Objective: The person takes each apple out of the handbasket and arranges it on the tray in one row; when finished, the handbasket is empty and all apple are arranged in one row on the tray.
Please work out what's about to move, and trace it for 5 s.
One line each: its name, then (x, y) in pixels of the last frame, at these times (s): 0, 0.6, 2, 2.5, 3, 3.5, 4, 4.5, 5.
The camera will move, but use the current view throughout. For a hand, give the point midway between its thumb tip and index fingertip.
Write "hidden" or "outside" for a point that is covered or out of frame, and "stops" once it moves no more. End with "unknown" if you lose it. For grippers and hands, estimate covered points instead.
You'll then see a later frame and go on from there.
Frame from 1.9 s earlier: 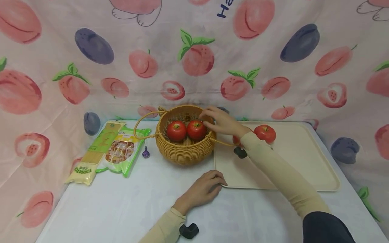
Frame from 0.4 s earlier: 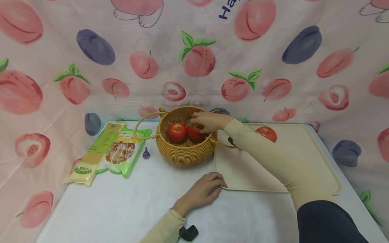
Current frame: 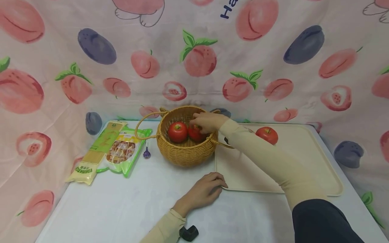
red apple: (197, 133) (197, 134) (196, 136) (195, 135) (194, 132) (195, 127) (202, 122) (213, 118) (229, 119)
right hand: (197, 131) (193, 136) (194, 140) (191, 137) (190, 132) (192, 127) (200, 121) (211, 117) (227, 117)

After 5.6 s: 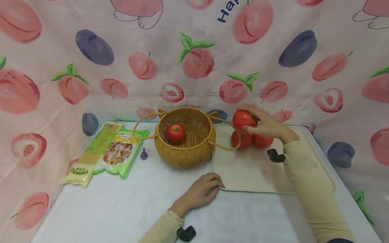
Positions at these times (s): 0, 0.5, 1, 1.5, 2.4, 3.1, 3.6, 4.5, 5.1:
red apple: (244, 122) (258, 126) (268, 127) (276, 128) (284, 133) (283, 136) stops
right hand: (240, 120) (253, 125) (263, 125) (272, 126) (280, 130) (278, 134) (277, 135) (276, 135) (274, 130)

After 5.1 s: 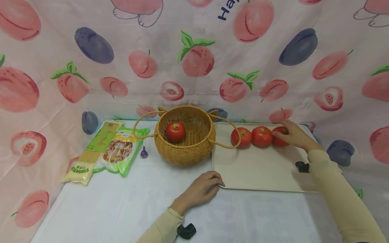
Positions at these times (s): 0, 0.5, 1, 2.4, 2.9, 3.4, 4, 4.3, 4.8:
right hand: (273, 128) (262, 124) (246, 123) (204, 126) (194, 127) (186, 127) (177, 127) (178, 129) (174, 126)

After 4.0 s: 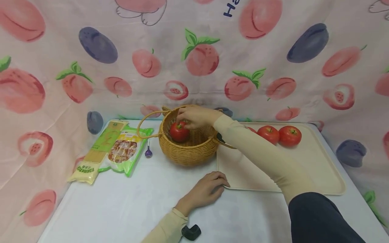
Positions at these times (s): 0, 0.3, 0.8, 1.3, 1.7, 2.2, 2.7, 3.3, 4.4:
red apple: (179, 132) (179, 132) (179, 132) (180, 132) (178, 134) (178, 135) (180, 134) (182, 128) (189, 122)
right hand: (182, 127) (182, 129) (179, 126) (177, 131) (175, 133) (175, 137) (177, 136) (179, 131) (186, 123)

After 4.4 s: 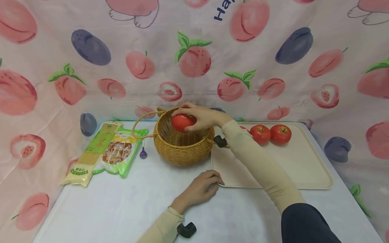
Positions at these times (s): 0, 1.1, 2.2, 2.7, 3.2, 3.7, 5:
red apple: (183, 122) (206, 119) (236, 133) (250, 128) (264, 125) (284, 123) (300, 135)
right hand: (180, 123) (205, 118) (235, 131) (249, 126) (264, 121) (283, 120) (300, 131)

